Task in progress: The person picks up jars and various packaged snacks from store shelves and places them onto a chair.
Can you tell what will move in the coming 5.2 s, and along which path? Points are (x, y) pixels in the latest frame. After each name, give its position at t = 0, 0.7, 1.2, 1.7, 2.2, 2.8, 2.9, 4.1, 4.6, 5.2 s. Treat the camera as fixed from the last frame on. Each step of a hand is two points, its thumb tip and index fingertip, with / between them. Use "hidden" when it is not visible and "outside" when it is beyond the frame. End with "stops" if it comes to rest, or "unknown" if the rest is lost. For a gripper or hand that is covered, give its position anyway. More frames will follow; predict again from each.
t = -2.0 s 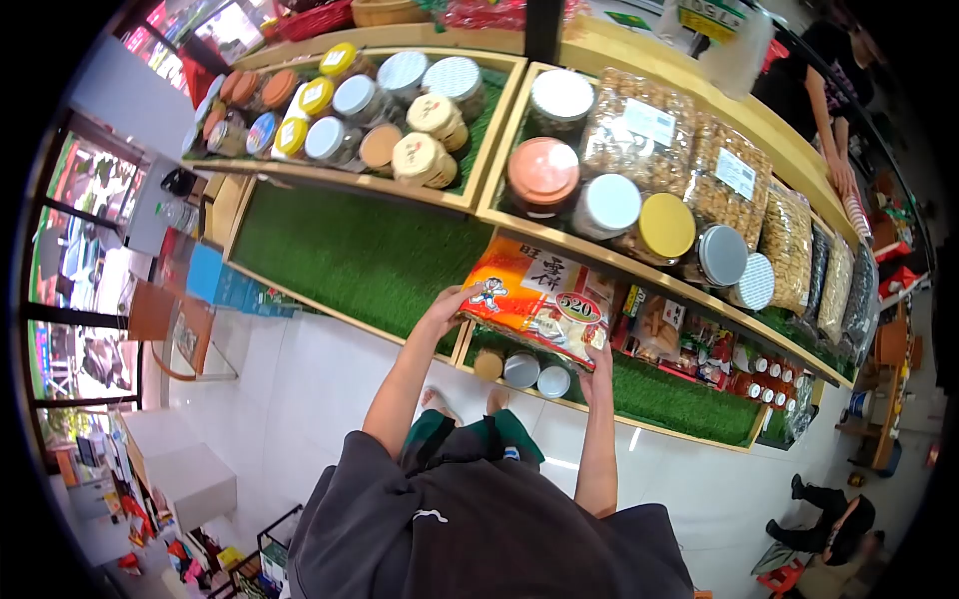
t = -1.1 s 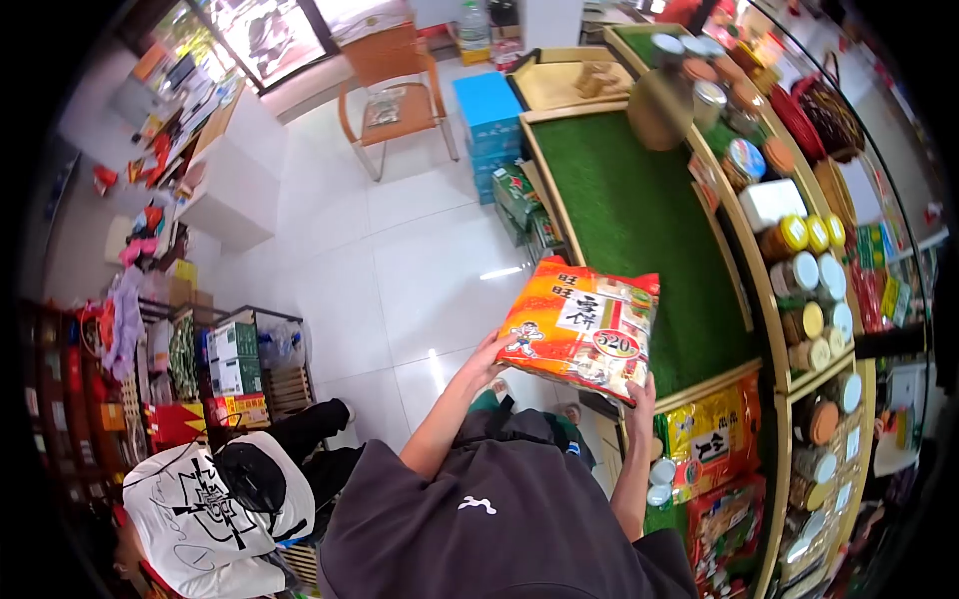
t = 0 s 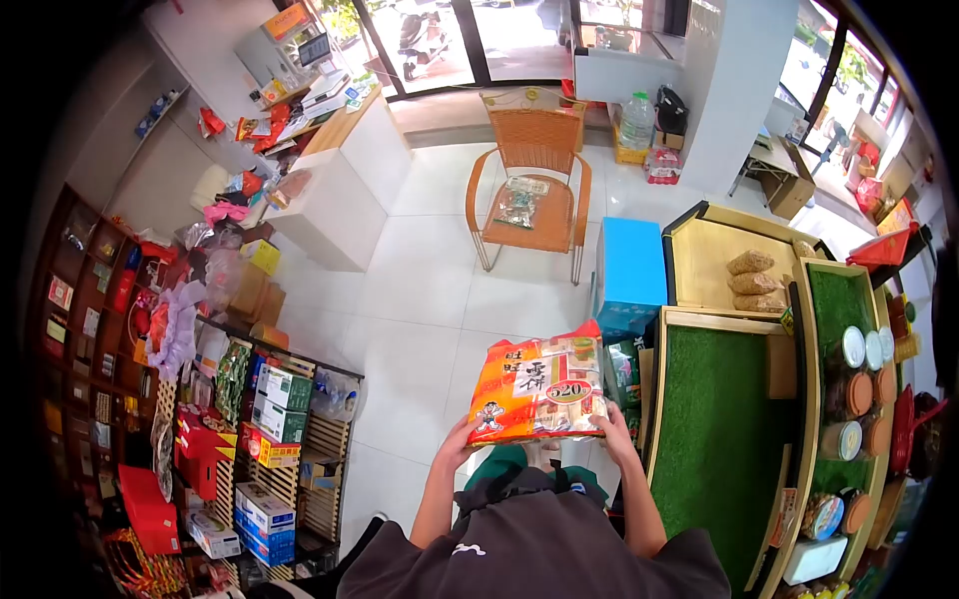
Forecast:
orange rice cracker bag: (539, 389) (528, 283) (526, 215) (525, 222) (528, 212) stops
left hand: (480, 416)/(486, 412) (475, 274)/(481, 280) (491, 203)/(492, 208) (500, 214)/(499, 211) (504, 193)/(502, 193) (446, 229)/(448, 232) (446, 230)/(446, 235) (577, 444)/(577, 445) (596, 511)/(594, 507) outside
right hand: (593, 417)/(595, 403) (565, 276)/(573, 274) (559, 219)/(565, 212) (554, 237)/(564, 232) (552, 222)/(555, 219) (523, 318)/(528, 325) (513, 336)/(516, 343) (432, 485)/(433, 482) (456, 539)/(455, 533) outside

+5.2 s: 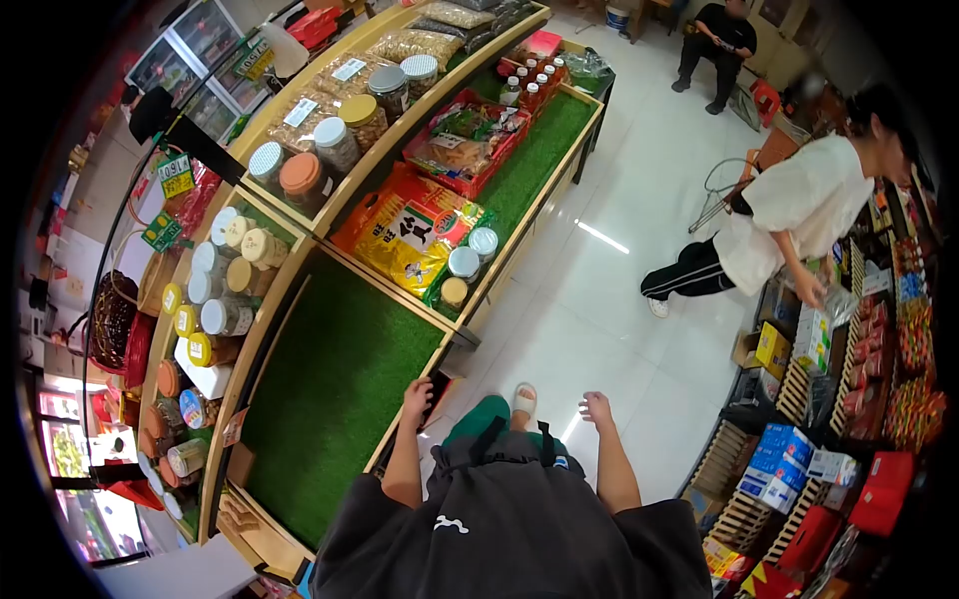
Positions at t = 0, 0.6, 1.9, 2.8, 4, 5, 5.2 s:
yellow rice cracker bag: (409, 231) (409, 231) (409, 231) (418, 223) (424, 285) (444, 533) (437, 568)
left hand: (428, 385)/(428, 380) (424, 302)/(426, 305) (418, 274)/(418, 290) (395, 251)/(393, 263) (432, 362)/(438, 356) unknown
right hand: (584, 395)/(583, 396) (567, 291)/(570, 296) (484, 213)/(490, 211) (460, 192)/(461, 198) (485, 231)/(466, 234) (433, 467)/(380, 459) (423, 508)/(351, 498)

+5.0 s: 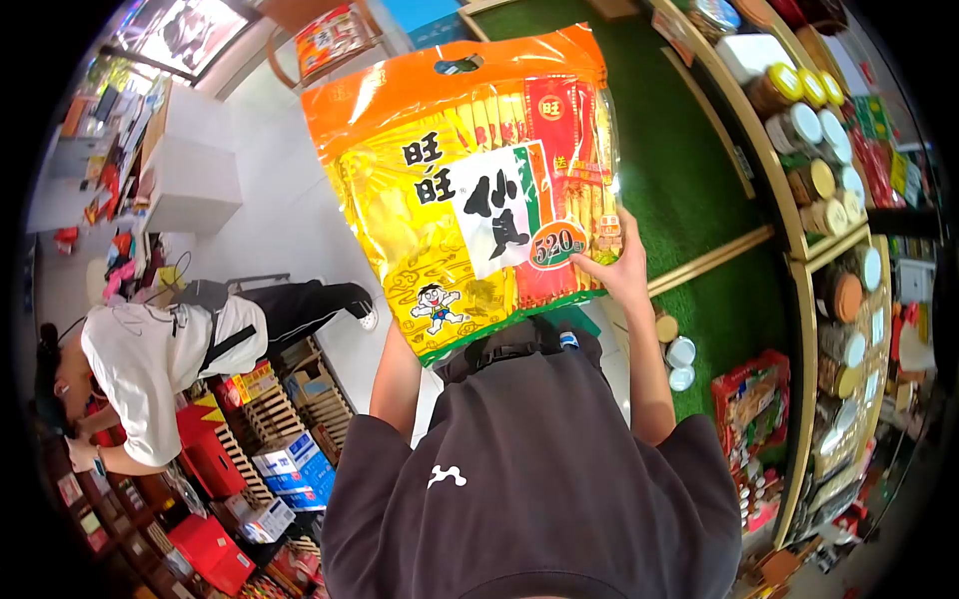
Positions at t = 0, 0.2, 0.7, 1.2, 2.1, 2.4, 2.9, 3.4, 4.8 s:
yellow rice cracker bag: (477, 199) (435, 160) (451, 62) (401, 35) (339, 2) outside outside (308, 10) (325, 26)
right hand: (578, 256)/(615, 203) (537, 212)/(592, 140) (541, 91)/(574, 53) (488, 44)/(513, 16) (392, 5)/outside outside outside (339, 15)/(354, 2) (339, 47)/(349, 50)

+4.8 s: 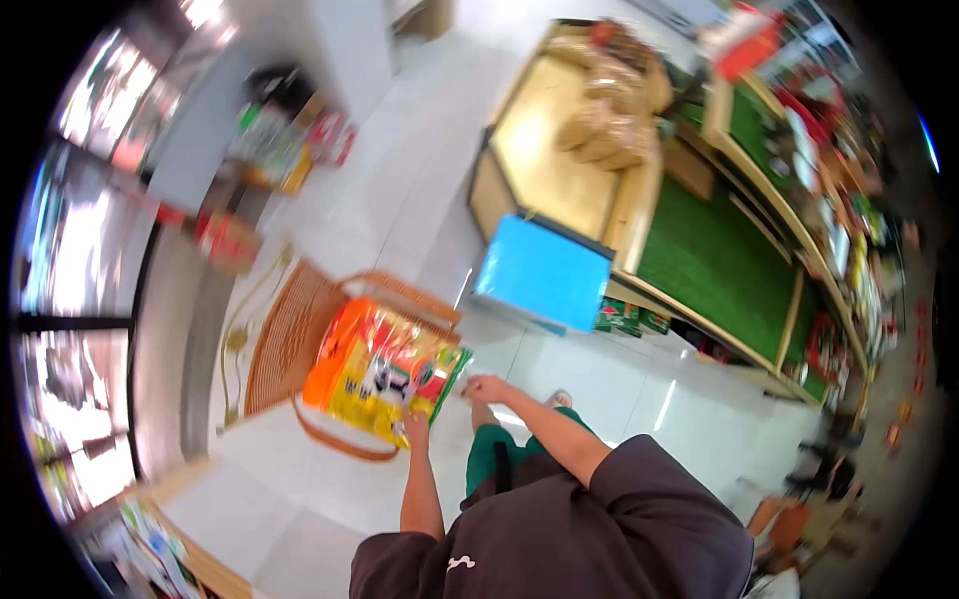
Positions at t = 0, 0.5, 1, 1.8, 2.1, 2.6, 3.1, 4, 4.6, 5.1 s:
left hand: (422, 411)/(405, 404) (491, 366)/(486, 364) (668, 393)/(663, 385) (682, 346)/(673, 347) (737, 366)/(730, 364) (795, 394)/(796, 388) (799, 385)/(803, 371) (798, 381)/(800, 365) (821, 356)/(816, 351) (825, 346)/(819, 344)
right hand: (468, 393)/(467, 381) (617, 422)/(615, 418) (640, 506)/(633, 504) (705, 474)/(697, 473) (693, 482)/(683, 484) (776, 453)/(771, 452) (758, 474)/(751, 474) (825, 376)/(821, 374) (825, 353)/(818, 352) (828, 347)/(821, 346)

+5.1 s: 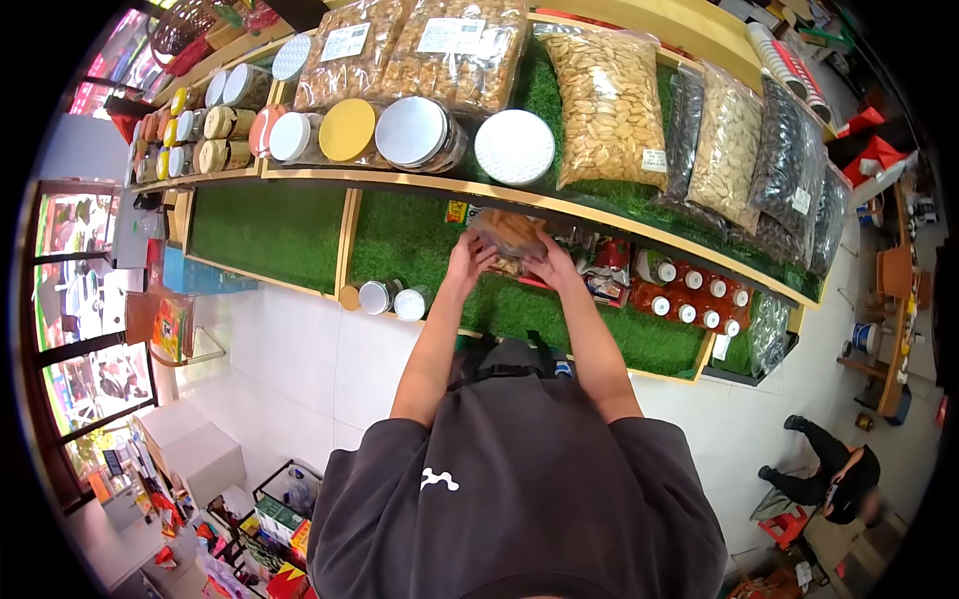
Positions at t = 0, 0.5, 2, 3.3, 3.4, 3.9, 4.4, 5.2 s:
clear snack bag with white label: (508, 235) (508, 235) (510, 317) (515, 225) stops
small jar with gold lid: (351, 297) (351, 297) (351, 297) (351, 297) (351, 297) (340, 299) (255, 299) (175, 361)
left hand: (471, 232)/(480, 233) (457, 240)/(475, 241) (496, 346)/(495, 318) (349, 356)/(361, 352) (346, 352)/(357, 347) (303, 332)/(314, 331) (238, 312)/(255, 303) (173, 364)/(181, 359)
right hand: (539, 231)/(531, 236) (531, 238)/(522, 234) (518, 350)/(524, 329) (378, 322)/(387, 292) (348, 322)/(348, 292) (342, 313)/(335, 283) (254, 312)/(262, 289) (171, 363)/(181, 349)

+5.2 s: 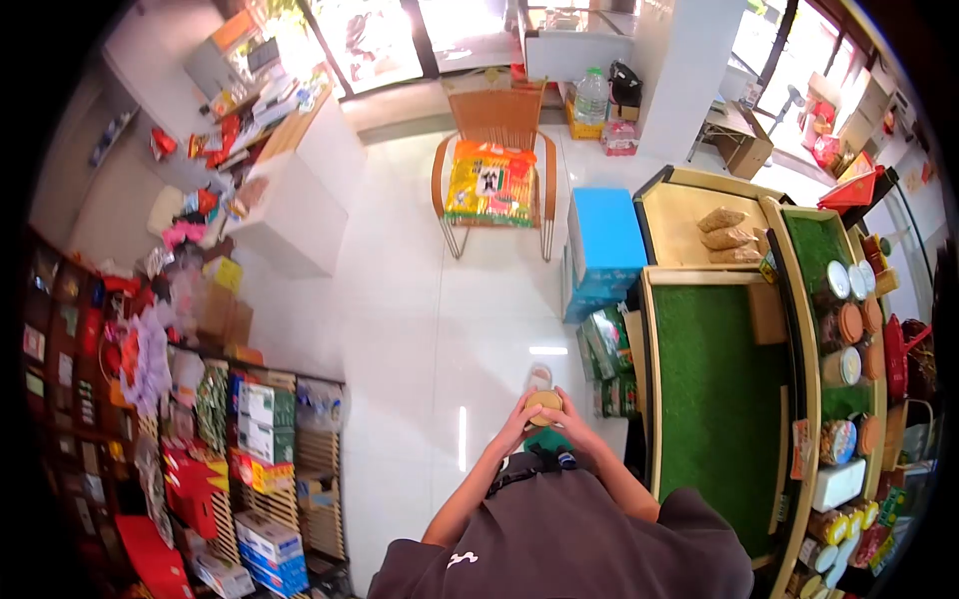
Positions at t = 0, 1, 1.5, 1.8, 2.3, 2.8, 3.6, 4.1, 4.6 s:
small jar with gold lid: (544, 406) (599, 206) (595, 176) (600, 176) (607, 183) stops
left hand: (539, 407)/(536, 390) (589, 216)/(590, 223) (587, 189)/(584, 197) (589, 189)/(586, 198) (595, 193)/(593, 196) (599, 463)/(602, 465) (674, 493)/(670, 492) (635, 523)/(628, 517) outside
right hand: (545, 410)/(555, 391) (600, 211)/(599, 218) (594, 181)/(598, 187) (588, 190)/(598, 197) (559, 357)/(565, 369) (437, 477)/(437, 474) outside outside outside

